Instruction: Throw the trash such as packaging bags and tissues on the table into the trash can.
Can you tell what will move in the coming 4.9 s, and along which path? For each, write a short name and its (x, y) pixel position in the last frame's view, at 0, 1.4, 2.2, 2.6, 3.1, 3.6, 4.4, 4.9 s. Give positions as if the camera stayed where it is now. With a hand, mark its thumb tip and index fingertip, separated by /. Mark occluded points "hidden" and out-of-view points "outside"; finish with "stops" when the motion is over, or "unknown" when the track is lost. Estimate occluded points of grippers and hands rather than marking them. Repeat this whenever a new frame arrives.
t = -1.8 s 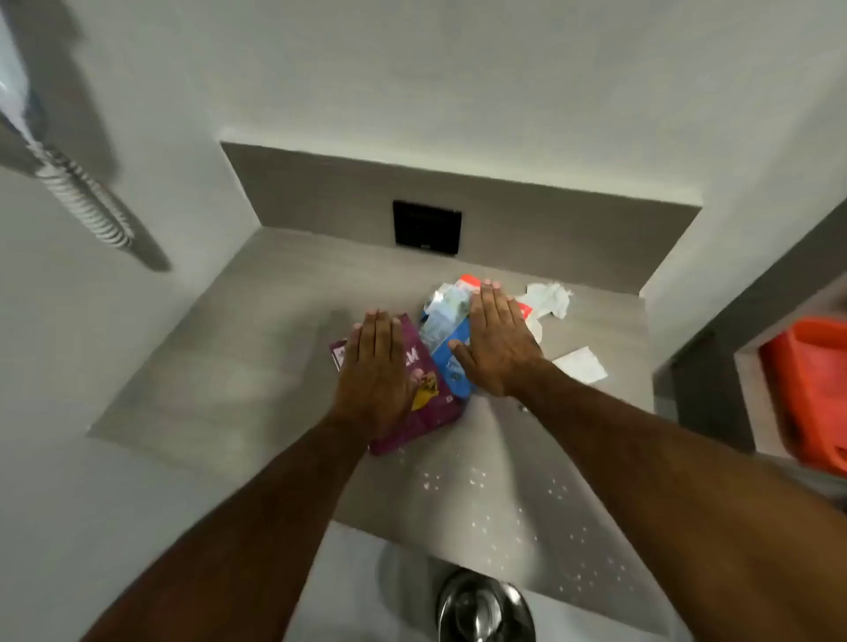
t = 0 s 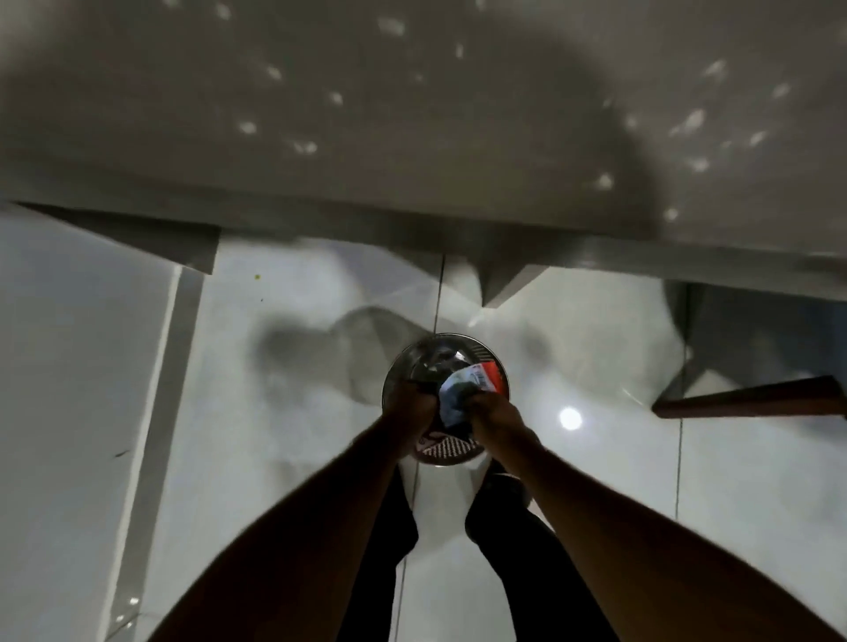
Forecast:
purple packaging bag: (431, 434) hidden hidden (405, 463) stops
crumpled white tissue: hidden hidden outside hidden (427, 441) (432, 391) stops
folded white tissue: hidden hidden outside (595, 308) (459, 431) (464, 414) stops
right hand: (474, 406)/(465, 403) outside outside unknown

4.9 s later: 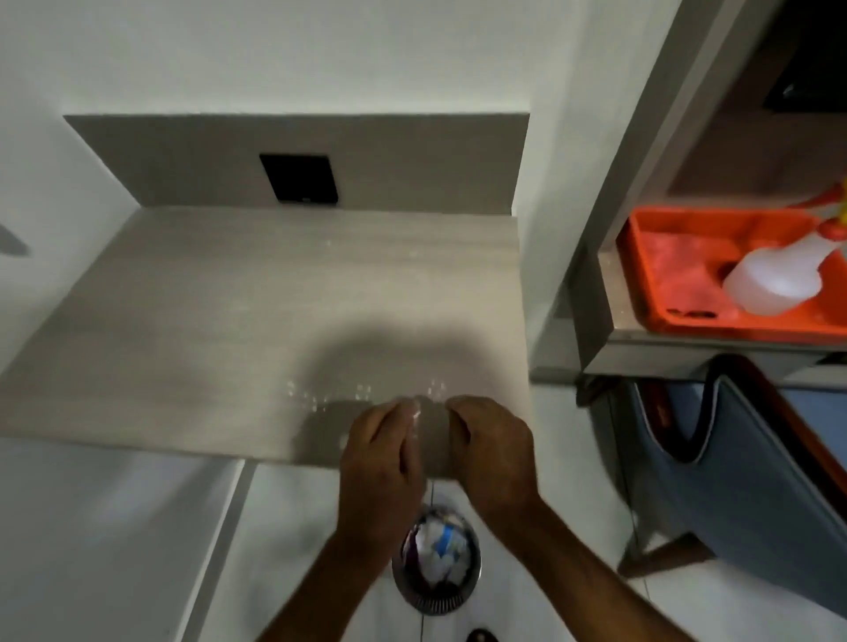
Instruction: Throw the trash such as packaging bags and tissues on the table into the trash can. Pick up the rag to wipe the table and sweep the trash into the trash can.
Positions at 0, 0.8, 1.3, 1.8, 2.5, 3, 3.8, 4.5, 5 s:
coral red rag: (686, 275) (686, 275) (686, 275) (686, 275) (673, 250) (733, 257) (502, 588) (551, 629) (565, 481)
metal mesh trash can: (437, 559) (437, 559) (437, 559) (437, 559) (437, 559) (437, 559) (442, 552) (418, 560) (409, 544)
left hand: (408, 423)/(412, 405) (414, 559)/(414, 540) (410, 541)/(389, 480) (615, 304)/(578, 244) (680, 297)/(658, 256) (570, 390)/(520, 334) (421, 575)/(412, 597) (392, 608)/(394, 606) (398, 589)/(393, 565)
right hand: (458, 423)/(444, 411) (460, 566)/(455, 554) (453, 608)/(459, 532) (691, 317)/(721, 276) (665, 275)/(704, 263) (701, 278)/(714, 268) (499, 598)/(497, 575) (546, 632)/(557, 592) (564, 503)/(547, 435)

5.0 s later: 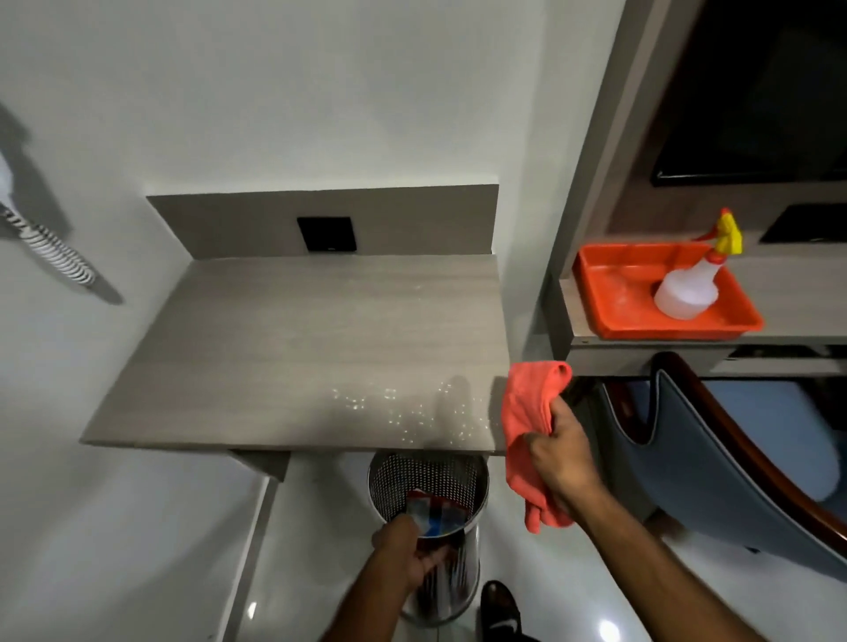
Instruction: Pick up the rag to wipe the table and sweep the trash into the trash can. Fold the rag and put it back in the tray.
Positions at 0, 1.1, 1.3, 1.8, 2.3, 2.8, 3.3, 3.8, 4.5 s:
coral red rag: (533, 434) (448, 519) (398, 373) (376, 498) (353, 395) (443, 556) (486, 572) (484, 565) (545, 415)
metal mesh trash can: (430, 516) (417, 525) (395, 519) (357, 510) (362, 516) (417, 547) (465, 557) (475, 545) (475, 545)
left hand: (427, 535)/(421, 525) (407, 548)/(408, 543) (388, 537)/(382, 536) (355, 528)/(363, 530) (343, 538)/(355, 535) (402, 566)/(404, 571) (462, 589)/(454, 579) (480, 541)/(487, 558) (532, 393)/(560, 377)
right hand: (534, 448)/(521, 407) (413, 516)/(408, 492) (417, 379)/(408, 364) (357, 502)/(335, 489) (327, 405)/(326, 400) (445, 587)/(426, 538) (502, 577)/(490, 546) (504, 575)/(501, 546) (503, 461)/(554, 383)

